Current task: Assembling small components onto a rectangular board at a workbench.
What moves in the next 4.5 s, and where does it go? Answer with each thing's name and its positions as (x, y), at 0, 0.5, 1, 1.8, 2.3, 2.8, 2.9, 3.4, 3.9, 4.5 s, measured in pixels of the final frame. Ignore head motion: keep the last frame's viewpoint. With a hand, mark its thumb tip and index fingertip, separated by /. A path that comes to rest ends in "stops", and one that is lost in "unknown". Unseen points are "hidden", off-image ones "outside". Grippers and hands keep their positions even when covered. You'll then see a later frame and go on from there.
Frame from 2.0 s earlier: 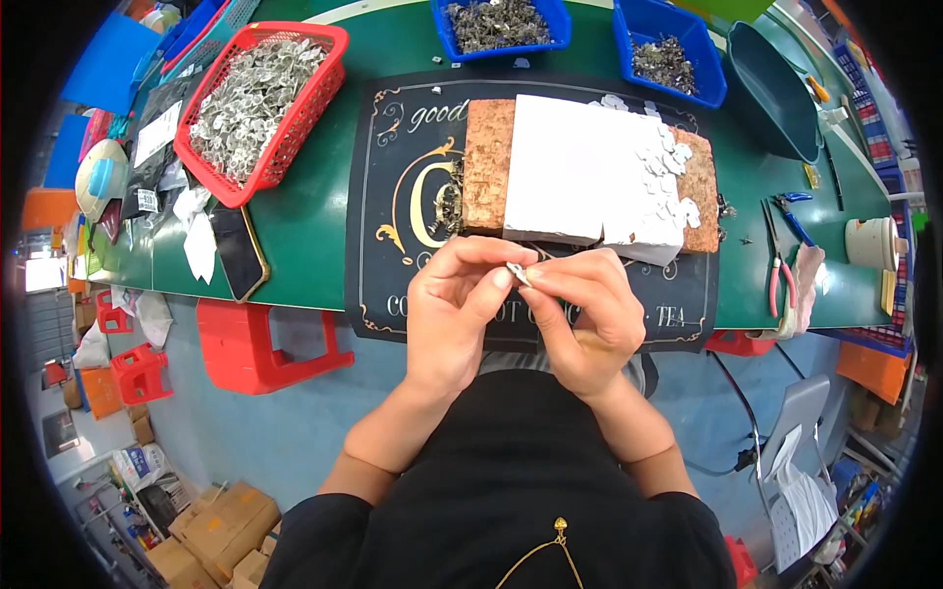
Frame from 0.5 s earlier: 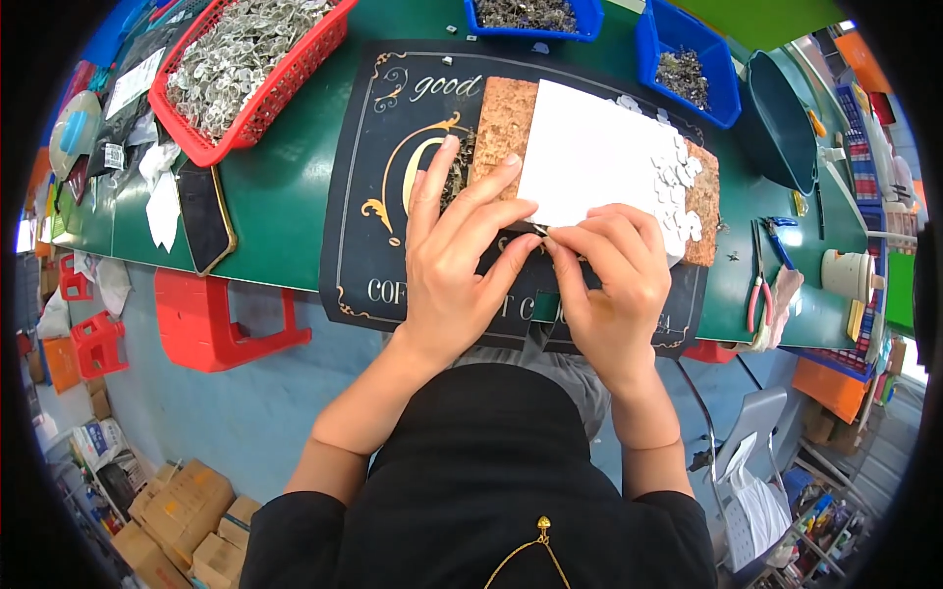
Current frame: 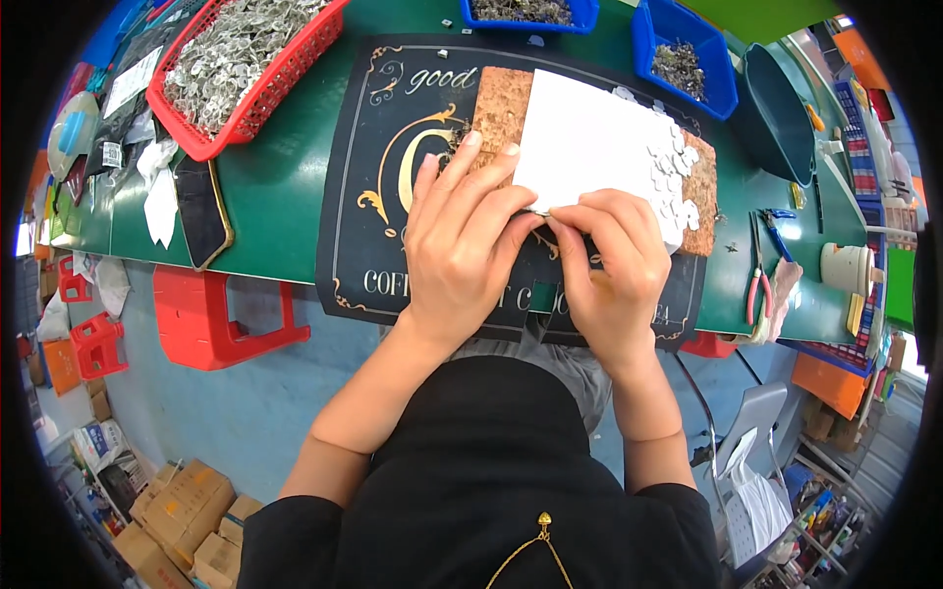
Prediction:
small white flat plate: hidden hidden hidden hidden hidden (594, 252) (590, 252) (570, 260) (561, 262) (569, 217)
small metal clip: hidden hidden hidden (708, 257) (701, 272) (593, 261) (588, 261) (571, 264) (561, 273) (568, 223)
left hand: (528, 215)/(522, 196) (538, 214)/(532, 196) (194, 93)/(184, 81) (631, 222)/(640, 204) (601, 219)/(627, 206) (577, 263)/(574, 245) (573, 270)/(573, 253) (555, 269)/(559, 247) (551, 271)/(551, 250) (553, 230)/(574, 181)
right hand: (563, 226)/(567, 216) (567, 217)/(571, 214) (712, 264)/(717, 251) (712, 263)/(714, 247) (703, 276)/(700, 259) (600, 270)/(606, 222) (597, 267)/(606, 218) (573, 276)/(585, 242) (553, 290)/(564, 261) (587, 234)/(593, 231)

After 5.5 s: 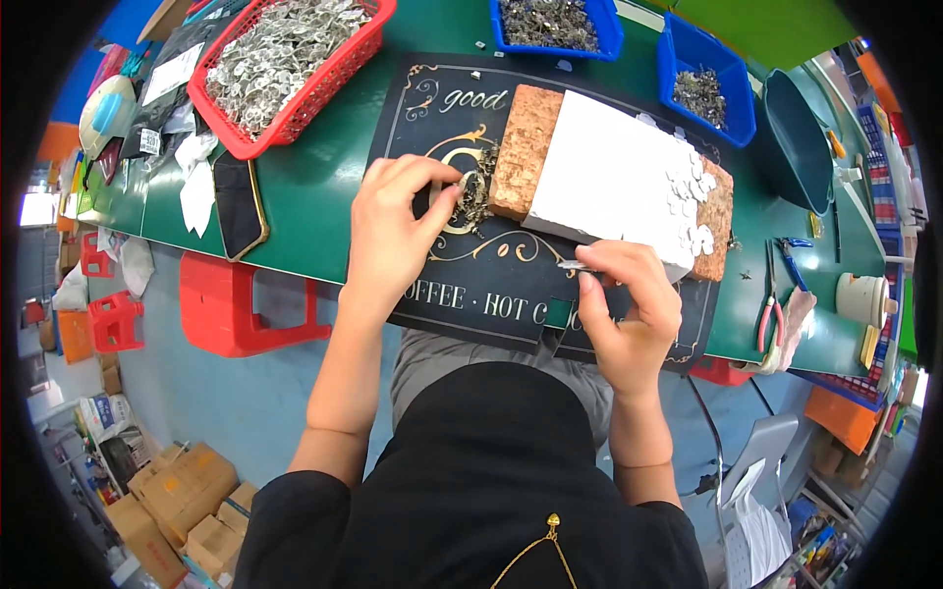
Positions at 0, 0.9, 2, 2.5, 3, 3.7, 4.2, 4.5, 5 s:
small white flat plate: (572, 265) (562, 261) (575, 284) (590, 246) (591, 237) (592, 221) hidden hidden hidden
small metal clip: hidden hidden hidden hidden hidden hidden hidden (719, 235) (725, 264)
small metal spring piece: hidden (553, 260) (568, 289) hidden hidden hidden hidden hidden hidden
left hand: (451, 194)/(450, 178) (550, 271)/(528, 223) (564, 300)/(562, 270) (570, 254)/(570, 213) (575, 248)/(575, 205) (586, 228)/(581, 193) (285, 106)/(269, 87) (392, 96)/(393, 64) (645, 173)/(651, 158)
right hand: (584, 278)/(588, 257) (562, 282)/(574, 263) (575, 298)/(581, 280) (609, 264)/(610, 252) (611, 253)/(614, 241) (613, 240)/(617, 228) (738, 266)/(742, 247) (726, 249)/(731, 238) (730, 267)/(729, 251)

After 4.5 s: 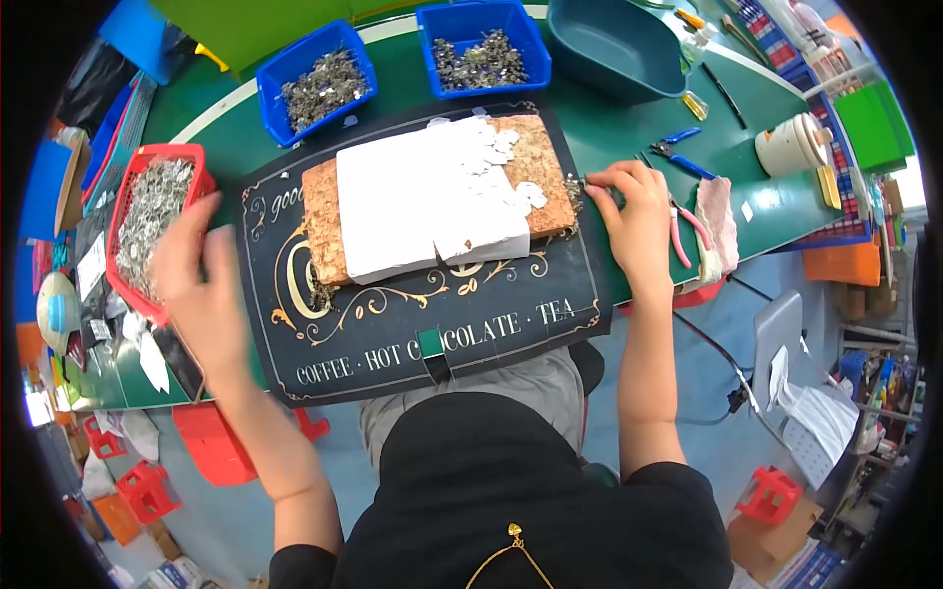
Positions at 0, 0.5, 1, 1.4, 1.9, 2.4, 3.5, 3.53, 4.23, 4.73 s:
small white flat plate: hidden hidden (431, 178) (457, 268) (462, 287) (447, 260) (456, 292) (455, 293) (438, 321) (434, 327)
small metal clip: (584, 181) (585, 210) (554, 225) (473, 252) (461, 273) (458, 264) hidden hidden (441, 327) hidden
left hand: (222, 238)/(211, 212) (452, 175)/(450, 159) (428, 205)/(427, 181) (448, 275)/(448, 264) (446, 289)/(450, 262) (433, 281)/(435, 251) (451, 312)/(442, 292) (449, 311)/(441, 292) (429, 332)/(419, 317) (427, 336)/(418, 321)
right hand: (598, 190)/(599, 177) (591, 211)/(584, 195) (556, 233)/(541, 207) (495, 262)/(483, 253) (469, 291)/(461, 278) (459, 279)/(453, 273) (484, 317)/(487, 325) (482, 314)/(483, 325) (437, 337)/(441, 316) (436, 343)/(436, 326)

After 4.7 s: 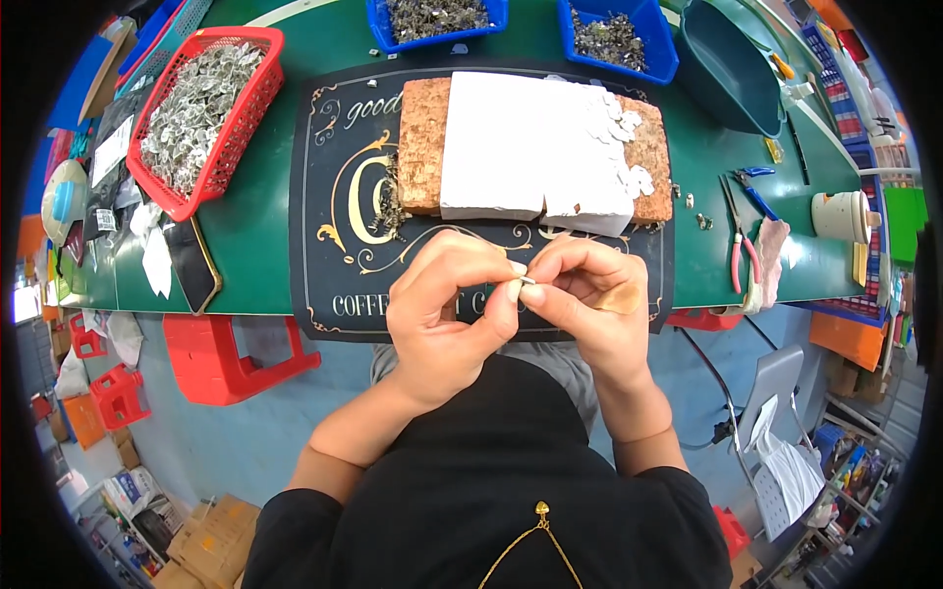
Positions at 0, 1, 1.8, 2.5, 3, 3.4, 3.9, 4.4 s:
small white flat plate: (526, 280) (518, 223) (507, 251) (479, 271) (475, 259) (477, 261) (474, 272) (499, 260)
small metal spring piece: hidden hidden hidden (433, 253) (464, 262) (475, 263) (487, 265) (500, 267)
left hand: (512, 288)/(514, 270) (504, 232)/(510, 182) (383, 165)/(388, 146) (431, 263)/(418, 247) (461, 273)/(453, 255) (465, 270)/(454, 258) (461, 277)/(460, 254) (492, 279)/(480, 256)
right hand: (525, 298)/(528, 279) (540, 234)/(541, 227) (523, 264)/(526, 252) (484, 292)/(490, 272) (486, 274)/(488, 261) (483, 280)/(486, 263) (485, 283)/(491, 269) (505, 282)/(510, 264)

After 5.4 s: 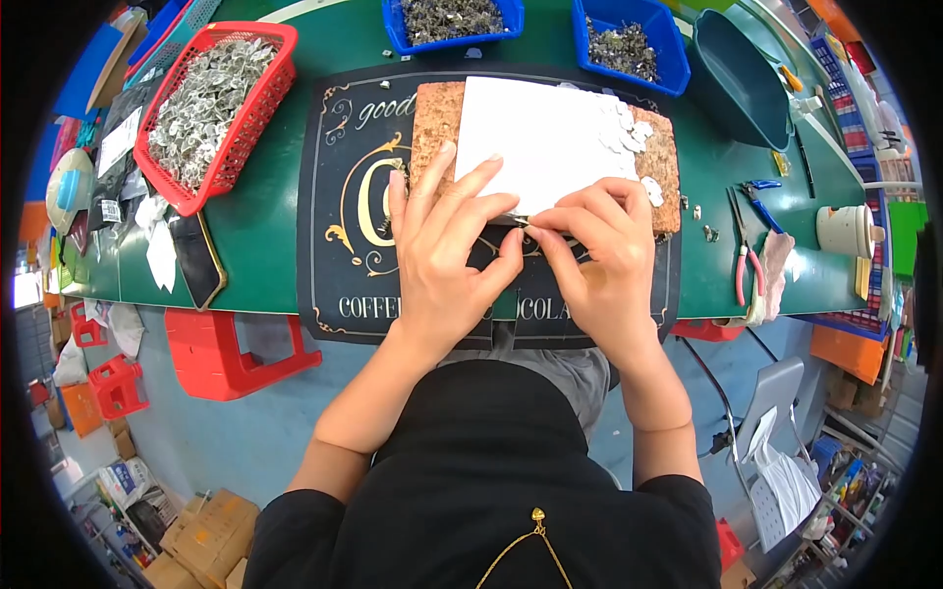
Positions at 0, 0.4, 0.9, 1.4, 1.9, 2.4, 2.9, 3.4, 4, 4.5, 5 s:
small white flat plate: (520, 218) (521, 217) (523, 207) (533, 254) hidden hidden hidden hidden hidden hidden hidden
small white flat plate: hidden hidden hidden hidden hidden hidden hidden hidden (588, 166) (540, 244) (544, 245)
small metal clip: hidden hidden hidden hidden (712, 230) (708, 237) (638, 251) (647, 252) (634, 246) (560, 252) (561, 257)
left hand: (506, 237)/(507, 208) (510, 231)/(509, 205) (509, 219)/(505, 201) (523, 267)/(522, 242) (183, 173)/(172, 172) (387, 101)/(388, 93) (345, 176)/(348, 166) (501, 158)/(497, 147) (559, 179)/(569, 170) (531, 256)/(537, 234) (531, 268)/(563, 234)
right hand: (545, 231)/(544, 223) (548, 228)/(548, 222) (545, 218)/(546, 211) (547, 265)/(554, 252) (714, 241)/(720, 228) (709, 245)/(703, 240) (643, 261)/(646, 242) (647, 252)/(652, 216) (640, 248)/(640, 222) (561, 270)/(570, 249) (565, 262)/(573, 238)

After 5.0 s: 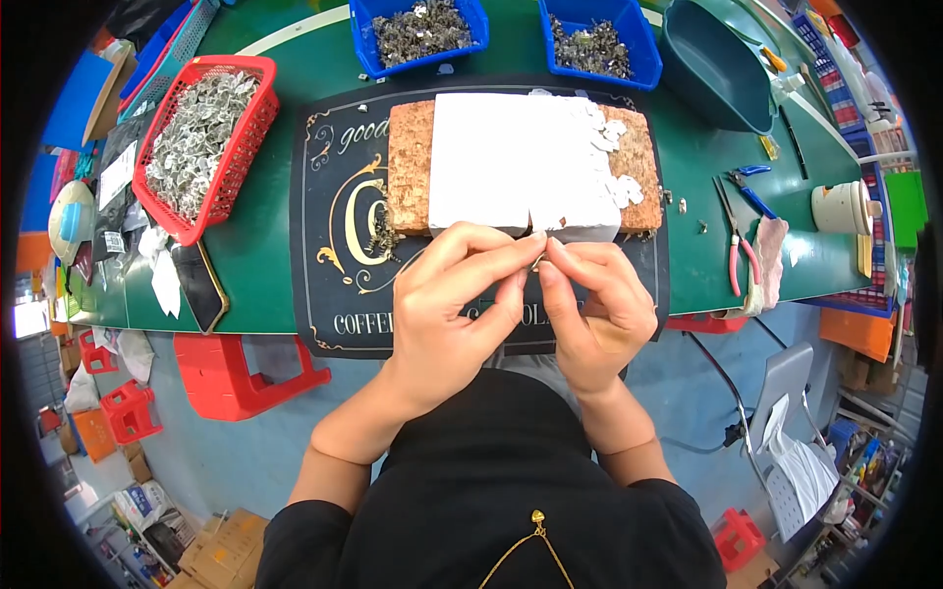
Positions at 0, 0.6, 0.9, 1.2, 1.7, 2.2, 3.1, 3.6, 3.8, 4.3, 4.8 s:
small white flat plate: (521, 253) (526, 253) (519, 258) (513, 243) (507, 224) (488, 233) (447, 254) (457, 264) (463, 267) (473, 271) (464, 265)
small metal clip: (538, 264) (524, 269) (518, 273) (512, 252) hidden hidden hidden hidden hidden hidden hidden
left hand: (510, 276)/(537, 241) (502, 274)/(516, 252) (500, 281)/(511, 255) (497, 274)/(501, 226) (498, 229)/(493, 180) (495, 231)/(480, 187) (425, 264)/(444, 244) (421, 265)/(442, 246) (431, 265)/(447, 246) (431, 271)/(446, 245) (448, 278)/(447, 251)
right hand: (544, 268)/(547, 243) (520, 289)/(529, 265) (515, 281)/(528, 266) (528, 255)/(531, 250) (528, 236)/(522, 230) (526, 227)/(510, 208) (466, 275)/(453, 250) (468, 290)/(461, 263) (473, 290)/(472, 263) (479, 287)/(477, 269) (474, 287)/(469, 267)

